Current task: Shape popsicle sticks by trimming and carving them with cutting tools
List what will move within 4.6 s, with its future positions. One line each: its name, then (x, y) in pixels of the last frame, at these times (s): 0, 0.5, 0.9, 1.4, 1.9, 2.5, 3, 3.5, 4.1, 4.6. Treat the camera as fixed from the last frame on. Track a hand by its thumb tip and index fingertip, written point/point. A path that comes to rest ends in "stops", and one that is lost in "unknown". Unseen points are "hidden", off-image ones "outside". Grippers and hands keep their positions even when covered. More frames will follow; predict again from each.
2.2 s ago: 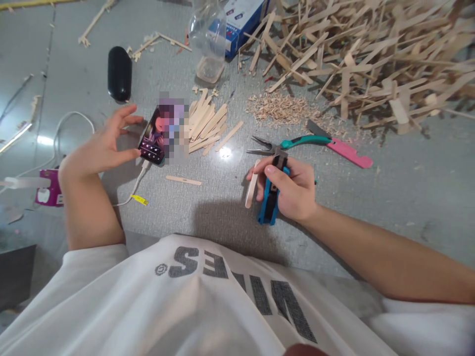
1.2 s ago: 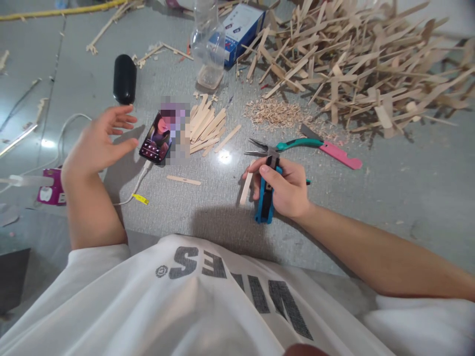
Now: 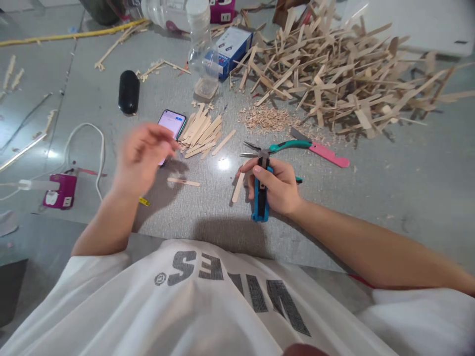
blue and black utility knife: (261, 190) (267, 186) (262, 192) (263, 188) (266, 195) (266, 198) (271, 202) (267, 200) (265, 201) (269, 204)
wooden popsicle stick: (238, 187) (245, 160) (243, 156) (240, 149) (247, 154) (247, 157) (246, 162) (246, 163) stops
left hand: (176, 147)/(174, 141) (253, 168)/(234, 191) (253, 164)/(240, 191) (249, 156)/(246, 174) (252, 164)/(241, 182) (243, 169)/(238, 185) (241, 175)/(237, 188) (239, 177)/(229, 186) stops
right hand: (253, 167)/(245, 173) (270, 156)/(256, 165) (250, 166)/(250, 181) (257, 161)/(253, 175) (243, 168)/(247, 178) (242, 172)/(246, 180) (244, 173)/(250, 185) (242, 171)/(251, 188) (244, 173)/(245, 185) (243, 176)/(247, 186)

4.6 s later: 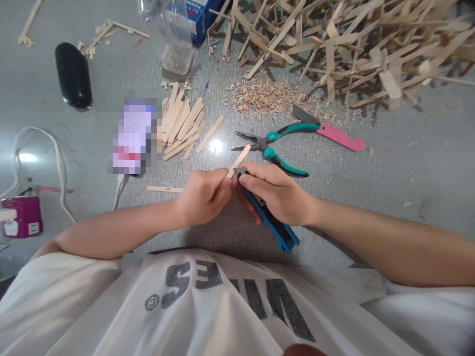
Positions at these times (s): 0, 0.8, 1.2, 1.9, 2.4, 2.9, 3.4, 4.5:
blue and black utility knife: (269, 213) (275, 223) (276, 224) (271, 211) (265, 211) (265, 210) (264, 209) (263, 204)
left hand: (229, 180)/(220, 195) (231, 184)/(222, 199) (230, 186)/(224, 199) (234, 177)/(228, 198) (231, 178)/(219, 198) (228, 177)/(214, 196) (226, 174)/(212, 196) (242, 182)/(229, 201)

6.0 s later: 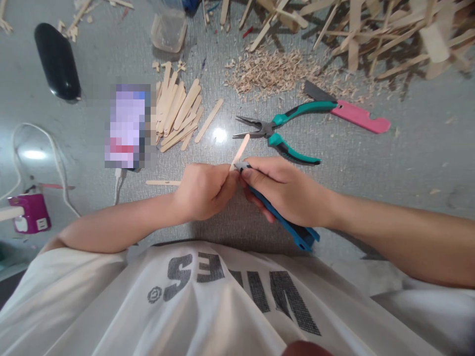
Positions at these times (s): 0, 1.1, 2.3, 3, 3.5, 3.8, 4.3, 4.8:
blue and black utility knife: (278, 210) (289, 215) (270, 206) (266, 208) (267, 202) stops
left hand: (235, 173)/(221, 192) (237, 181)/(221, 195) (242, 170)/(218, 197) (242, 171)/(219, 197) (240, 168)/(220, 195) (239, 168)/(220, 195) (237, 171)/(216, 197) (236, 175)/(211, 196)
right hand: (238, 172)/(253, 191) (236, 179)/(255, 195) (233, 176)/(246, 191) (228, 174)/(247, 191) (235, 167)/(246, 186) (238, 168)/(242, 185) (238, 169)/(243, 188) (238, 171)/(244, 189)

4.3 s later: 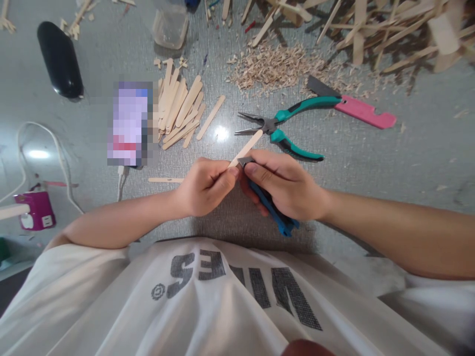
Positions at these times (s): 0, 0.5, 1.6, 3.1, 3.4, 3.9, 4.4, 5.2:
blue and black utility knife: (269, 200) (269, 200) (279, 214) (281, 203) (278, 198) (274, 189) (272, 184) (269, 196)
wooden popsicle stick: (244, 151) (242, 154) (244, 161) (246, 151) (247, 149) (252, 152) (260, 149) (246, 140)
left hand: (240, 167)/(218, 194) (238, 172)/(213, 193) (244, 176)/(223, 200) (246, 170)/(227, 196) (250, 171)/(228, 194) (252, 171)/(227, 197) (250, 166)/(241, 168) (245, 161)/(239, 157)
right hand: (240, 166)/(246, 184) (240, 168)/(247, 185) (243, 175)/(255, 195) (238, 168)/(245, 190) (235, 167)/(247, 186) (244, 157)/(253, 160) (253, 150)/(263, 159) (244, 162)/(246, 172)

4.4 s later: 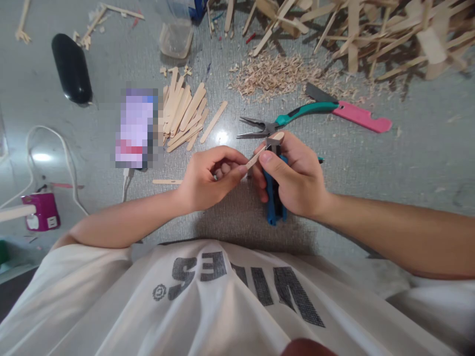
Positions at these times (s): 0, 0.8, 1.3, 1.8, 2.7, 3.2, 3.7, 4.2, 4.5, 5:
blue and black utility knife: (274, 185) (271, 197) (272, 196) (274, 194) (275, 194) (280, 193) (282, 196) (274, 188) stops
wooden popsicle stick: (262, 151) (248, 143) (248, 144) (251, 149) (250, 149) (248, 147) (248, 148) (250, 153) stops
left hand: (252, 168)/(244, 170) (248, 163)/(241, 159) (251, 166)/(243, 159) (246, 173)/(251, 146) (242, 173)/(257, 135) (244, 171)/(258, 135) (241, 169)/(259, 134) (242, 174)/(266, 138) (241, 175)/(269, 142) (243, 175)/(269, 140)
right hand: (256, 152)/(265, 161) (247, 164)/(248, 173) (247, 165)/(250, 175) (254, 176)/(232, 149) (257, 199)/(229, 153) (272, 192)/(235, 158) (267, 197)/(234, 168) (246, 168)/(265, 185) (246, 169)/(260, 185) (245, 169)/(259, 184)

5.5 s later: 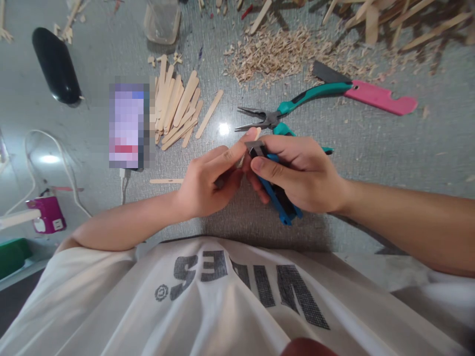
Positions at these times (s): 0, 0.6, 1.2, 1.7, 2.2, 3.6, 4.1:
wooden popsicle stick: (248, 149) (250, 152) (249, 152) (242, 138) stops
left hand: (239, 173)/(267, 136) (251, 184)/(266, 136) (253, 187)/(273, 137) (246, 169)/(244, 127) (246, 168)/(246, 136) (243, 165)/(236, 153) (242, 168)/(237, 157)

